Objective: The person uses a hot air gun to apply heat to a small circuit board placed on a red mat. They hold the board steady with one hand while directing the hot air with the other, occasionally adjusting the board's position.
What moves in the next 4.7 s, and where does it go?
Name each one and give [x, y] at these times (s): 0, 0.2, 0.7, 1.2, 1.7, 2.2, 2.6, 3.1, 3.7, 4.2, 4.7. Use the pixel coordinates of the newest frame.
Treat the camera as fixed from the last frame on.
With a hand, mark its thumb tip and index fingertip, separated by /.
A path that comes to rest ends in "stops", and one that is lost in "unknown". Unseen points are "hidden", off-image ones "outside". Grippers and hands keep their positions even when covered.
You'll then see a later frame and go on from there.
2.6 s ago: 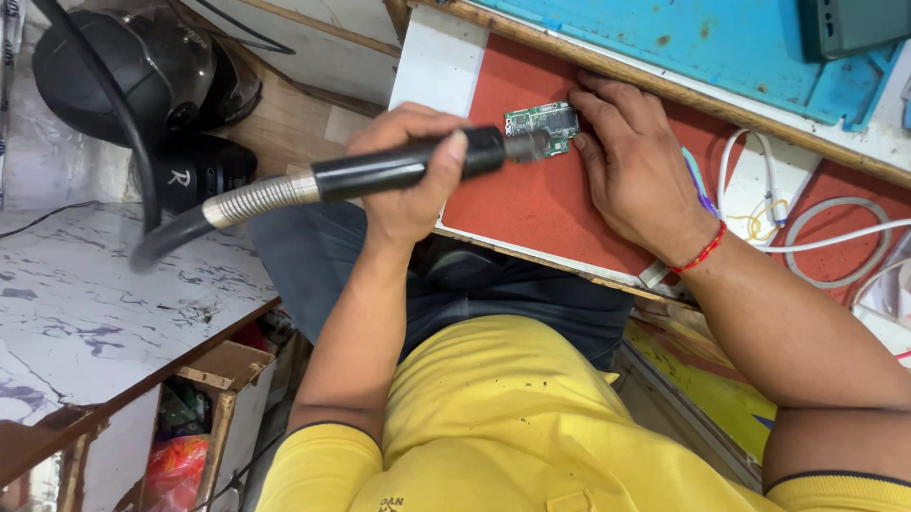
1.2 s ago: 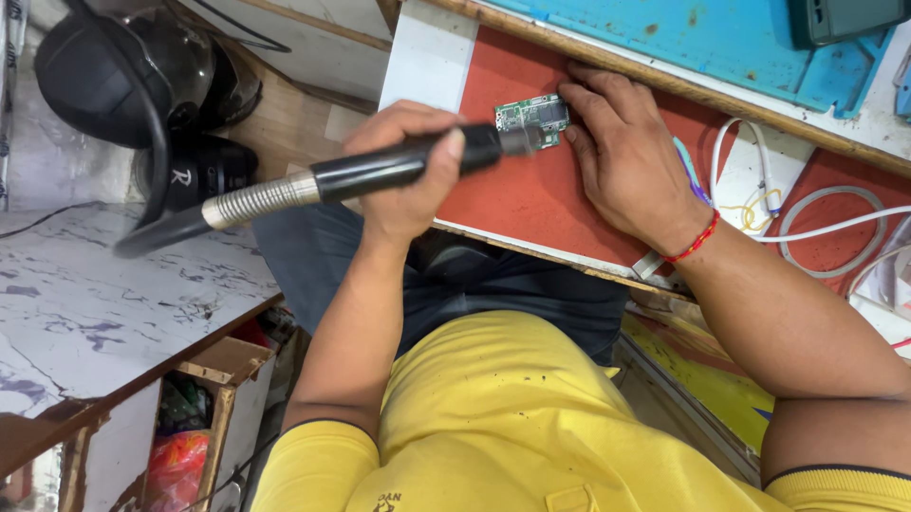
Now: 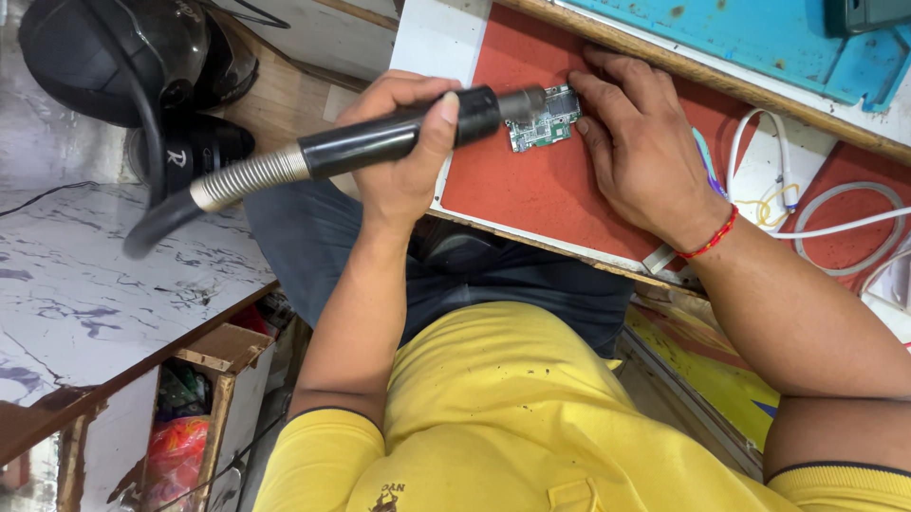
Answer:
black hot air gun: [384, 139] [384, 138] [403, 157] [381, 145] [390, 144] [379, 145] [392, 134] [401, 150] [415, 155] [403, 151] [383, 142]
left hand: [460, 108]/[452, 94] [460, 109]/[452, 95] [473, 124]/[465, 105] [462, 117]/[455, 102] [462, 111]/[454, 100] [458, 114]/[449, 117] [457, 104]/[454, 102] [474, 122]/[469, 113] [494, 140]/[482, 122] [474, 121]/[464, 109] [447, 100]/[441, 96]

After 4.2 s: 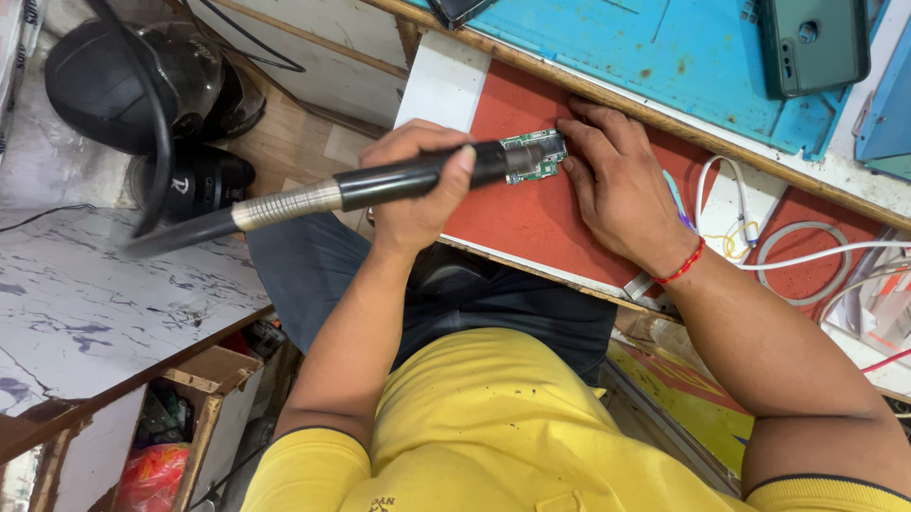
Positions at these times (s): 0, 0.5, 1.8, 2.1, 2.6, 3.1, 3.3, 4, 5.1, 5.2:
black hot air gun: [406, 178] [388, 170] [392, 174] [381, 162] [400, 173] [398, 175] [407, 179] [390, 165] [398, 172] [392, 164]
left hand: [471, 154]/[462, 144] [447, 135]/[442, 132] [449, 136]/[441, 130] [438, 128]/[433, 124] [468, 155]/[459, 147] [464, 152]/[458, 145] [478, 161]/[466, 146] [463, 145]/[455, 134] stops

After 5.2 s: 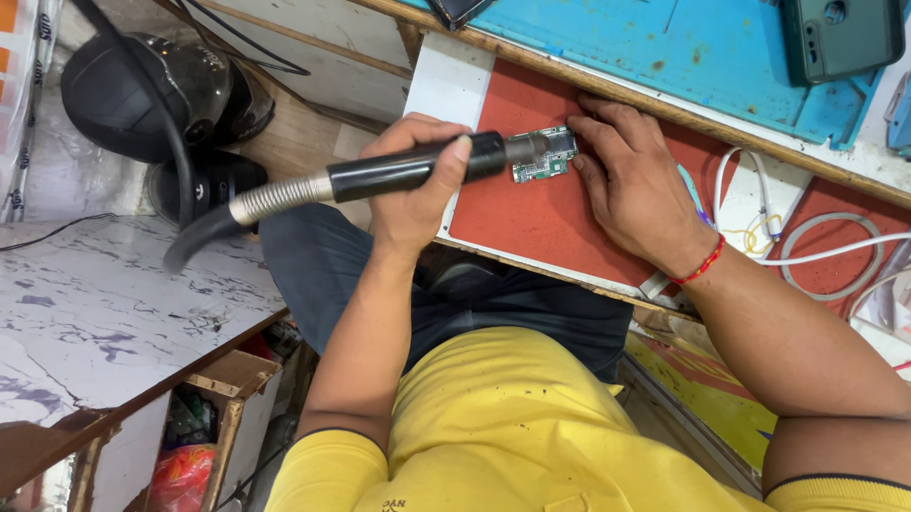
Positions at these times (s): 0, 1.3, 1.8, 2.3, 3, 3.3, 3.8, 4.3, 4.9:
black hot air gun: [399, 171] [410, 176] [402, 183] [396, 171] [394, 172] [412, 184] [407, 183] [401, 175] [419, 185]
left hand: [473, 153]/[466, 142] [478, 155]/[468, 143] [469, 156]/[460, 143] [452, 135]/[446, 126] [452, 141]/[449, 134] [479, 161]/[472, 151] [473, 157]/[469, 148] [461, 140]/[454, 131] [485, 164]/[478, 154]

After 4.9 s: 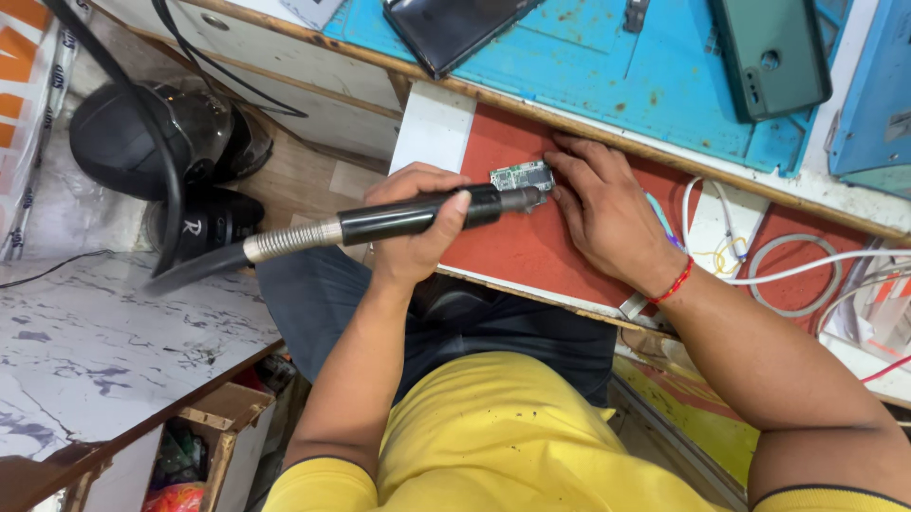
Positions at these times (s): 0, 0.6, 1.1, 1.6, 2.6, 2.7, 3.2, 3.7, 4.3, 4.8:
black hot air gun: [406, 216] [400, 206] [384, 214] [373, 202] [373, 204] [373, 202] [368, 196] [386, 189] [449, 166] [454, 158]
small green circuit board: [522, 182] [524, 180] [515, 189] [501, 187] stops
left hand: [466, 197]/[460, 187] [458, 183]/[452, 178] [449, 198]/[440, 192] [389, 196]/[392, 178] [429, 183]/[425, 172] [423, 184]/[421, 171] [414, 175]/[415, 165] [449, 169]/[445, 162] [494, 166]/[490, 152] [497, 164]/[492, 154]

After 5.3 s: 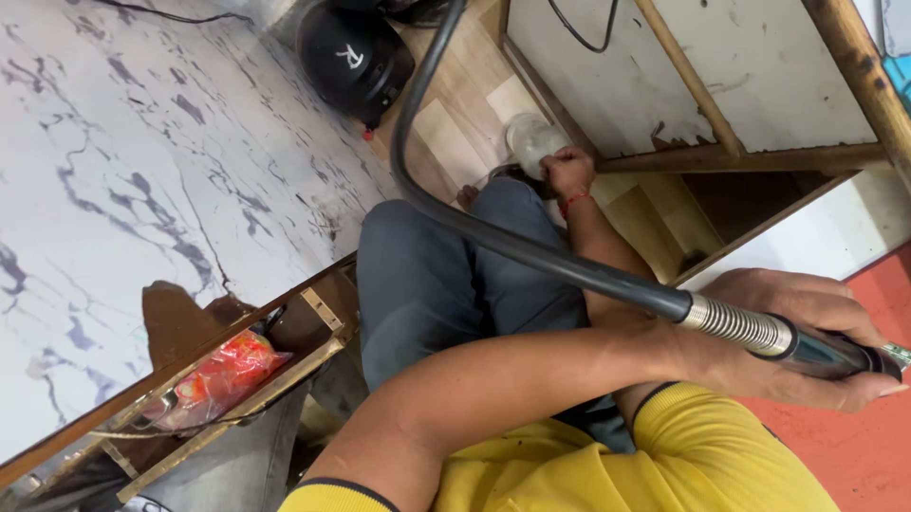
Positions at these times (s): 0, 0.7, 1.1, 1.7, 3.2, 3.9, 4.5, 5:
black hot air gun: [814, 351] [825, 350] [795, 302] [724, 297] [715, 339] [728, 338] stops
small green circuit board: [894, 356] [894, 356] [894, 356] [894, 356] [844, 379] [845, 376] [854, 378] [854, 376]
translucent plastic bottle: [535, 144] [533, 125] [538, 140] [538, 140] hidden hidden hidden hidden
left hand: [880, 393]/[848, 369] [890, 396]/[858, 367] [888, 362]/[871, 328] [819, 325]/[809, 304] [796, 362]/[779, 329] [814, 358]/[797, 324] [818, 355]/[801, 326] [825, 353]/[805, 321]
right hand: [532, 136]/[546, 134] [524, 137]/[539, 77] [661, 305]/[657, 260] [858, 484]/outside [838, 400]/[879, 370] [848, 396]/[889, 368] [861, 395]/[900, 367] [860, 395]/[899, 367]

